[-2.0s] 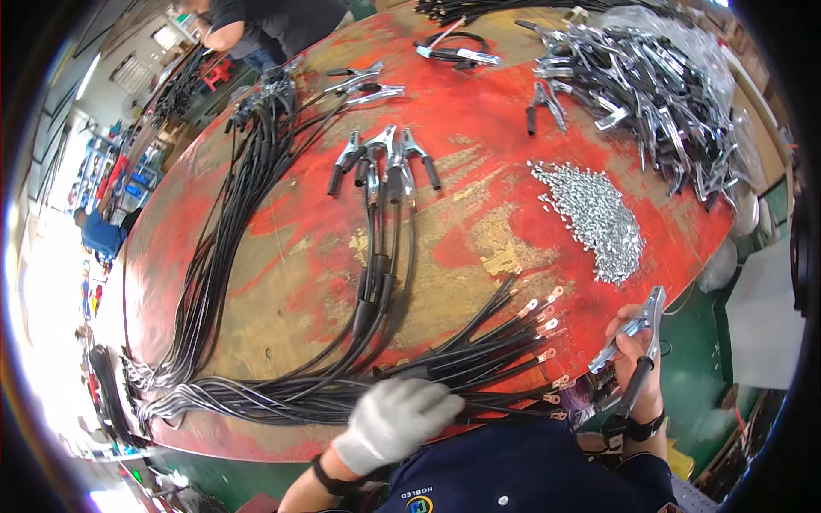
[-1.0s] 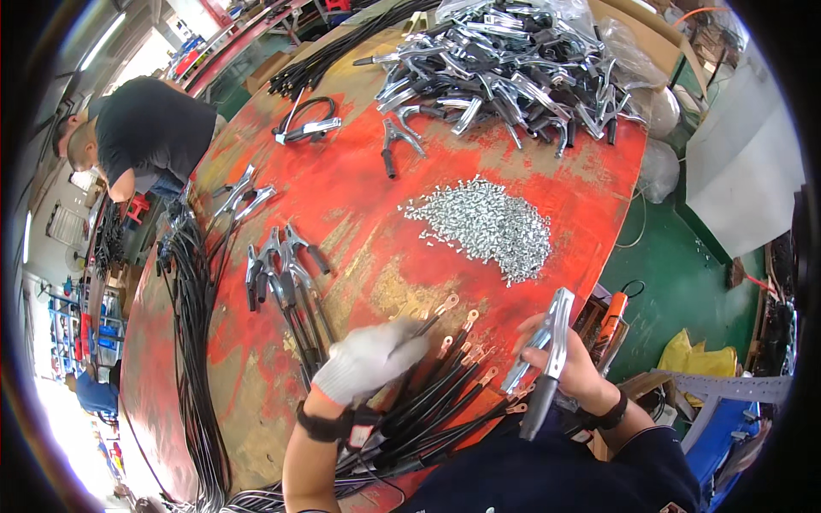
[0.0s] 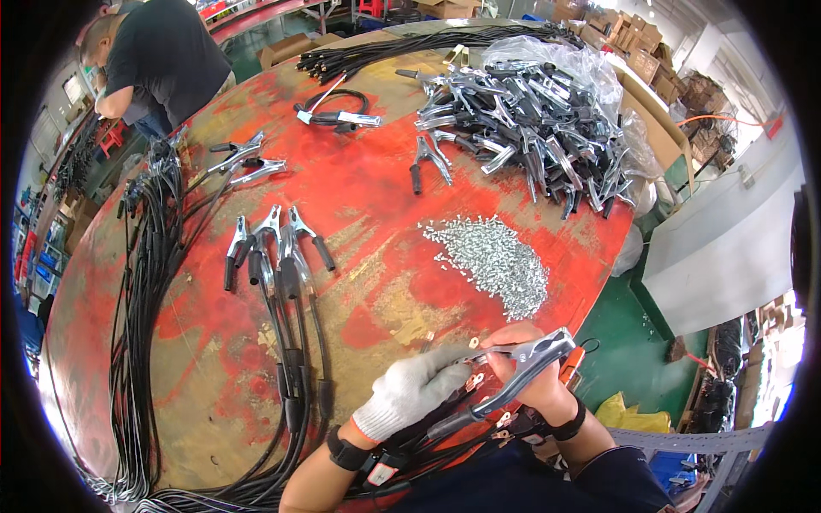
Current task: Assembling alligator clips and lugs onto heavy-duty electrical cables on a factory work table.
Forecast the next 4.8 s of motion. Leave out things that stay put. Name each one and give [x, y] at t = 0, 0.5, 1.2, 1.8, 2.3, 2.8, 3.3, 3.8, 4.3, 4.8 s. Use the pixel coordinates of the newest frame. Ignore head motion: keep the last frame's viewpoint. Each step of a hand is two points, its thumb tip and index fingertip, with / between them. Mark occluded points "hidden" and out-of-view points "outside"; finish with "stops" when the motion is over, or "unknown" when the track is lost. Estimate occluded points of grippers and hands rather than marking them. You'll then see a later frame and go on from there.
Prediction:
silver alligator clamp with black grip: [529, 364] [527, 355] [532, 359] [438, 289] [450, 301] [470, 320] [476, 331] [484, 339] [491, 337] [488, 320]
black cable with copper lug: [443, 369] [451, 368] [453, 373] hidden hidden hidden hidden hidden [434, 355] hidden
left hand: [462, 369]/[465, 351] [459, 369]/[459, 361] [462, 376]/[460, 366] [423, 332]/[429, 324] [432, 336]/[439, 320] [439, 338]/[439, 322] [445, 343]/[440, 331] [450, 357]/[445, 343] [447, 361]/[443, 346] [442, 358]/[440, 325]
right hand: [490, 351]/[496, 340] [524, 373]/[517, 323] [528, 377]/[519, 335] [481, 285]/[482, 278] [468, 288]/[472, 282] [452, 318]/[442, 318] [457, 318]/[447, 318] [461, 329]/[451, 329] [479, 315]/[461, 328] [490, 341]/[468, 338]

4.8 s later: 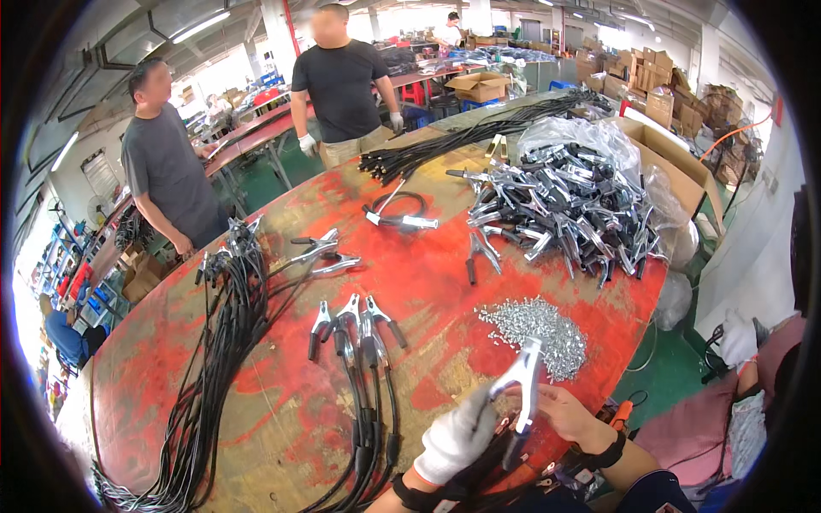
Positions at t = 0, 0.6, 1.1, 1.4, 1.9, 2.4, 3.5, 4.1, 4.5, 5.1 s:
silver alligator clamp with black grip: [525, 377] [449, 370] [455, 370] [466, 372] [464, 331] [472, 331] [474, 337] [488, 370] [486, 364] [483, 362]
left hand: [489, 409]/[487, 383] [460, 384]/[465, 384] [467, 392]/[464, 379] [468, 400]/[470, 385] [459, 394]/[465, 378] [470, 390]/[470, 372] [482, 393]/[491, 382] [479, 398]/[484, 381] stops
right hand: [530, 397]/[513, 396] [555, 389]/[555, 383] [558, 384]/[559, 379] [557, 386]/[560, 384] [476, 383]/[480, 369] [478, 388]/[484, 373] [477, 384]/[477, 370] [487, 396]/[486, 381] [481, 396]/[481, 384] [491, 388]/[490, 376]

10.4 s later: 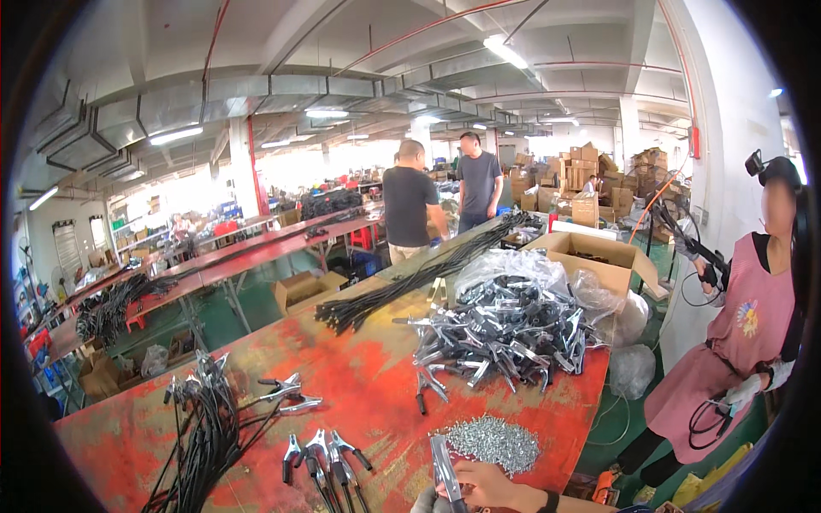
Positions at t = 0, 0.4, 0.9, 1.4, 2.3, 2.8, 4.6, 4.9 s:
left hand: [441, 497]/[446, 488] [438, 494]/[441, 484] [439, 496]/[441, 485] [437, 496]/[440, 486] [438, 494]/[440, 484] [438, 495]/[441, 484] [436, 497]/[435, 485] [431, 500]/[430, 486]
right hand: [446, 498]/[440, 485] [451, 491]/[446, 480] [454, 494]/[452, 482] [453, 491]/[449, 482] [456, 489]/[458, 484] [453, 481]/[449, 481] [437, 493]/[441, 485] [442, 494]/[443, 484]

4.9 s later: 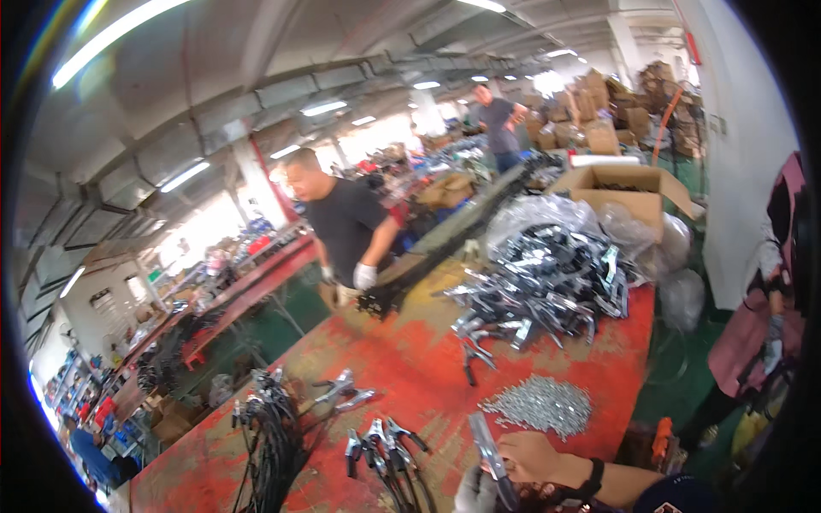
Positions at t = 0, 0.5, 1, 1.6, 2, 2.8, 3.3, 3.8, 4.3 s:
silver alligator clamp with black grip: [489, 450] [339, 443] [374, 449] [369, 439] stops
silver alligator clamp with black grip: [471, 355] [471, 355] [471, 355] [468, 357] [451, 351] [644, 416] [599, 428] [555, 456] [557, 462]
black cable with copper lug: hidden hidden hidden [491, 491] [491, 491] [501, 494] [511, 484] [514, 488] [514, 491]
left hand: [486, 474]/[484, 460] [391, 451]/[390, 441] [413, 491]/[392, 473] outside outside/[509, 508] outside [520, 490]/[515, 480] [525, 494]/[521, 479] [524, 492]/[527, 483]
right hand: [493, 468]/[493, 458] [555, 436]/[554, 432] [526, 405]/[523, 395] [473, 380]/[474, 373] [472, 365]/[455, 341] [651, 439]/[644, 403] [608, 452]/[618, 391] [544, 505]/[573, 420] [539, 512]/[571, 427]

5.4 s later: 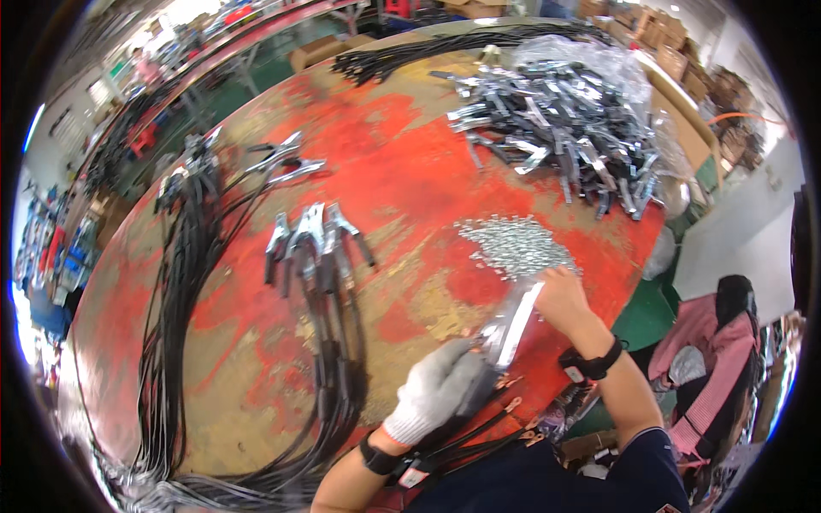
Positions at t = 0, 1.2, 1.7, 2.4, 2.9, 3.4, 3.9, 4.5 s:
silver alligator clamp with black grip: [509, 328] [548, 354] [542, 352] [483, 334] [503, 333] [508, 329] [497, 327] [501, 311]
black cable with copper lug: [464, 359] [483, 373] [487, 373] [457, 370] [468, 368] [468, 365] hidden hidden
left hand: [470, 358]/[475, 349] [495, 378]/[493, 365] [489, 370]/[493, 342] [469, 360]/[474, 346] [475, 364]/[479, 344] [478, 362]/[480, 342] [479, 361]/[481, 351] [477, 357]/[478, 341]
right hand: [533, 300]/[528, 293] [523, 362]/[504, 353] [522, 376]/[499, 362] [548, 328]/[555, 326] [501, 360]/[507, 347] [485, 354]/[489, 343] [496, 334]/[488, 329] [489, 341]/[486, 328]

